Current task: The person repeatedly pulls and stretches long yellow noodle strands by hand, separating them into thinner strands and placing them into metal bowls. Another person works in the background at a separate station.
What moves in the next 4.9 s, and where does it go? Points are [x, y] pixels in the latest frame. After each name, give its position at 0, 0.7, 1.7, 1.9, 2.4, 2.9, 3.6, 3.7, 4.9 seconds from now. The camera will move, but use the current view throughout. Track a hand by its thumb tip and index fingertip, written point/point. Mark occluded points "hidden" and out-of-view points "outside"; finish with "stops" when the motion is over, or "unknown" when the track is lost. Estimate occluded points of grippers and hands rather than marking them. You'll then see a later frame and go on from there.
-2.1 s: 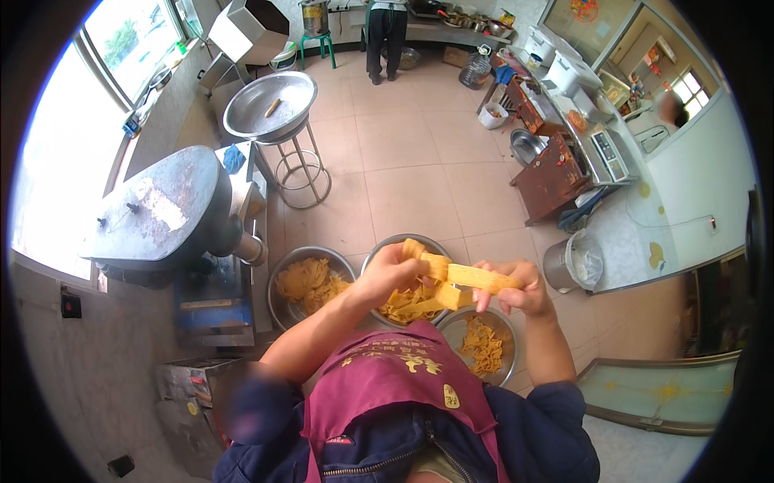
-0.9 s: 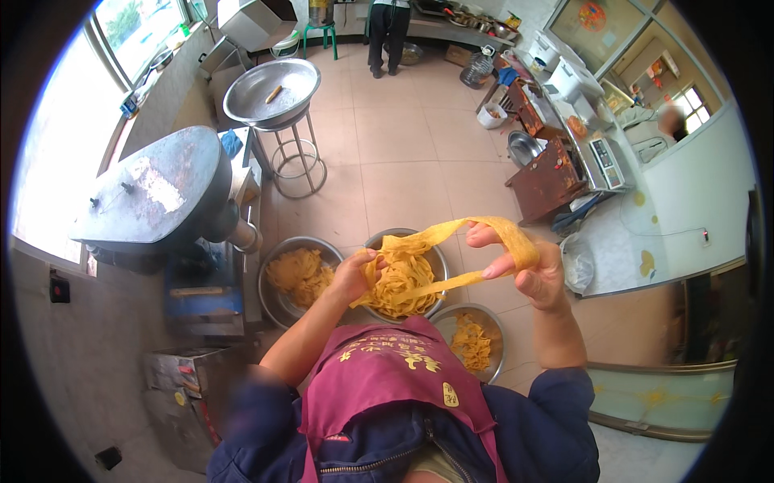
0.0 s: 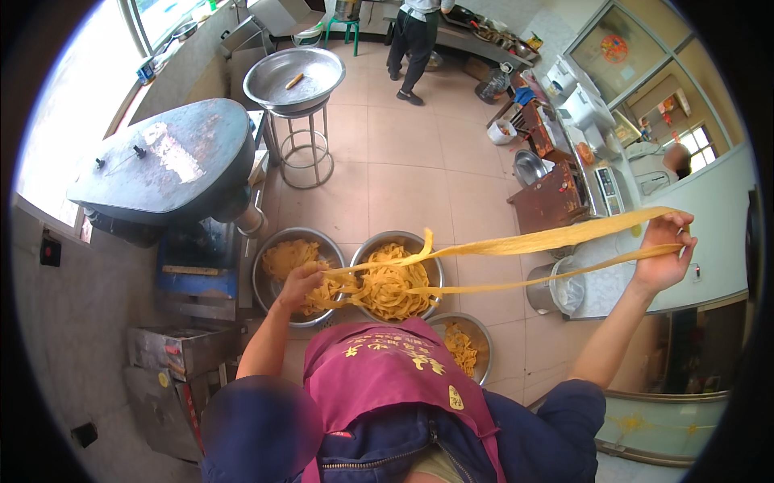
bunch of long yellow noodle strands: [496, 248] [476, 254] [470, 288] [463, 293] [447, 262] [461, 301] [438, 287] [439, 288] [428, 289]
left hand: [321, 273]/[326, 271] [285, 275]/[289, 275] [272, 260]/[281, 254] [308, 253]/[321, 244] [414, 247]/[429, 239] [363, 249]/[375, 243] [397, 249]/[403, 241] [397, 250]/[401, 240] [357, 294]/[363, 274]
right hand: [693, 241]/[685, 252] [703, 244]/[700, 243] [603, 253]/[582, 227] [511, 263]/[495, 249] [476, 257]/[466, 258] [533, 277]/[520, 255] [460, 304]/[453, 293] [462, 306]/[455, 294] [502, 294]/[484, 272]

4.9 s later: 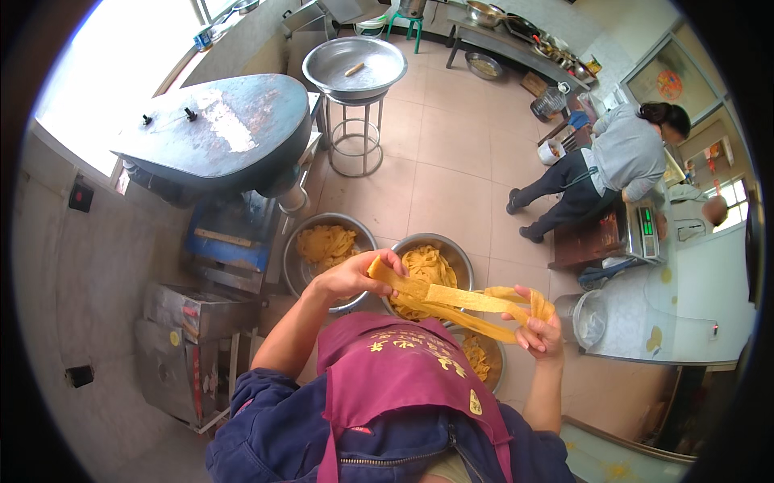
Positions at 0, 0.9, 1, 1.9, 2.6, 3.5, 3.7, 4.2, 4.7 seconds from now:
bunch of long yellow noodle strands: [462, 299] [484, 279] [487, 280] [486, 292] [484, 298] [484, 302] [475, 308] [478, 319] [482, 308]
left hand: [391, 292]/[401, 273] [468, 257]/[465, 255] [464, 255]/[468, 251] [456, 295]/[459, 282] [460, 293]/[458, 290] [460, 294]/[458, 293] [439, 273]/[438, 274] [381, 243]/[382, 244] [386, 242]/[392, 242]
right hand: [533, 317]/[520, 292] [452, 298]/[466, 266] [457, 293]/[470, 267] [468, 301]/[465, 287] [467, 306]/[463, 295] [472, 311]/[466, 300] [481, 322]/[472, 308] [511, 349]/[506, 329] [507, 328]/[498, 316]

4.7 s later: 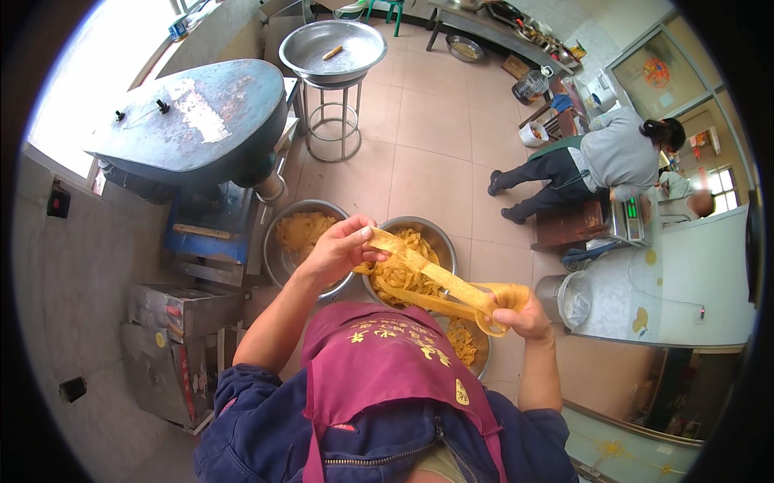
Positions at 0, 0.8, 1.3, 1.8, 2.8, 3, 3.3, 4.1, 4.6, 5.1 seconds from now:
bunch of long yellow noodle strands: [469, 296] [493, 314] [491, 305] [503, 307] [517, 305] [518, 305] [512, 312] [513, 306] [506, 288] [513, 292]
left hand: [367, 230]/[374, 229] [434, 282]/[436, 263] [419, 276]/[437, 249] [417, 274]/[428, 264] [339, 217]/[335, 209] [327, 214]/[324, 205] [353, 249]/[361, 233] [390, 273]/[399, 270] [358, 262]/[359, 255] [344, 272]/[337, 264]
right hand: [496, 315]/[486, 303] [501, 309]/[487, 266] [540, 282]/[518, 247] [575, 279]/[543, 243] [600, 290]/[580, 259] [604, 293]/[585, 262] [596, 310]/[570, 287] [612, 286]/[600, 274] [622, 268]/[612, 248] [620, 275]/[611, 238]

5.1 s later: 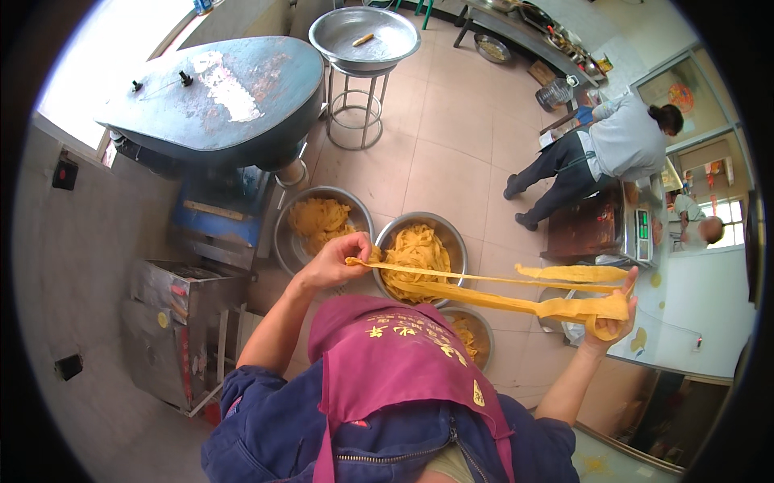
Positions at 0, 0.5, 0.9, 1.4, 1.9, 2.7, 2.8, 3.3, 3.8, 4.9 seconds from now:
bunch of long yellow noodle strands: [538, 308] [499, 278] [503, 286] [500, 290] [491, 296] [487, 308] [487, 306] [531, 281] [538, 280] [521, 284]
left hand: [369, 269]/[363, 262] [460, 274]/[461, 273] [471, 282]/[479, 278] [468, 299]/[472, 279] [461, 280]/[460, 279] [466, 293]/[465, 290] [464, 280]/[464, 282] [394, 210]/[395, 203] [413, 275]/[419, 259] [481, 263]/[486, 263]
right hand: [635, 301]/[632, 264] [491, 291]/[485, 261] [475, 299]/[476, 278] [482, 294]/[478, 282] [480, 308]/[475, 295] [479, 320]/[475, 303] [481, 317]/[479, 299] [543, 296]/[546, 269] [535, 294]/[536, 253] [535, 302]/[527, 269]

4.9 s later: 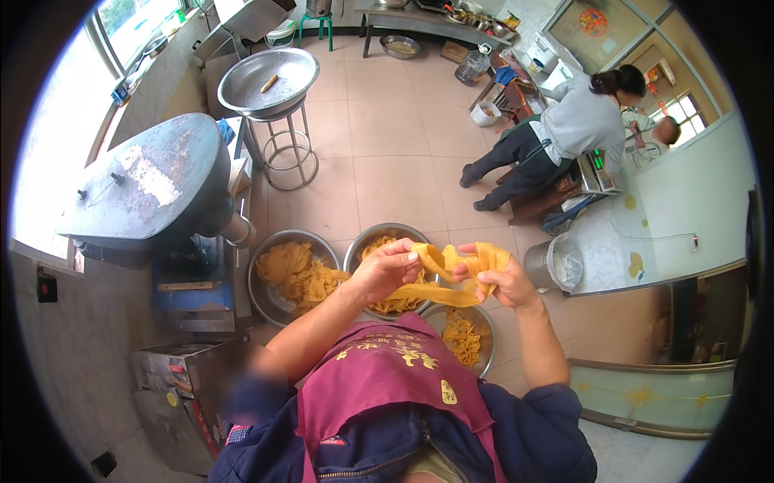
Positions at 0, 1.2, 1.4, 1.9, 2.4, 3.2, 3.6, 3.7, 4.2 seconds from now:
bunch of long yellow noodle strands: [463, 261] [496, 270] [488, 279] [459, 253] [453, 275] [462, 287] [450, 261] [449, 253] [482, 249]
left hand: [415, 256]/[421, 253] [402, 226]/[416, 202] [395, 228]/[435, 198] [445, 237]/[455, 216] [431, 261]/[426, 268] [418, 276]/[419, 267] [449, 298]/[453, 283] [439, 281]/[449, 276] [463, 275]/[462, 249]
right hand: [484, 273]/[466, 244] [520, 253]/[525, 221] [494, 265]/[504, 224] [438, 272]/[452, 227] [446, 279]/[437, 277] [465, 294]/[453, 289] [465, 264]/[449, 258] [472, 258]/[456, 248] [480, 254]/[476, 231]

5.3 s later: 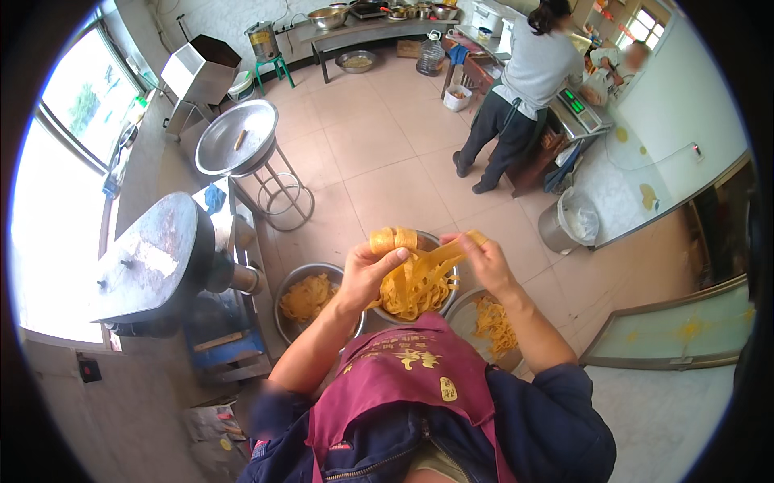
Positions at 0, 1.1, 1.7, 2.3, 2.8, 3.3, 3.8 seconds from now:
bunch of long yellow noodle strands: [414, 249] [400, 201] [396, 182] [385, 171] [362, 148] [374, 123] [485, 188]
left hand: [405, 253]/[414, 242] [415, 218]/[413, 160] [452, 205]/[447, 129] [463, 201]/[455, 107] [435, 157]/[419, 57] [399, 71]/[383, 6] [506, 197]/[496, 150]
right hand: [459, 237]/[445, 242] [448, 252]/[444, 219] [432, 259]/[428, 253] [418, 268]/[415, 264] [420, 273]/[414, 271] [482, 266]/[471, 253] [468, 260]/[462, 231]

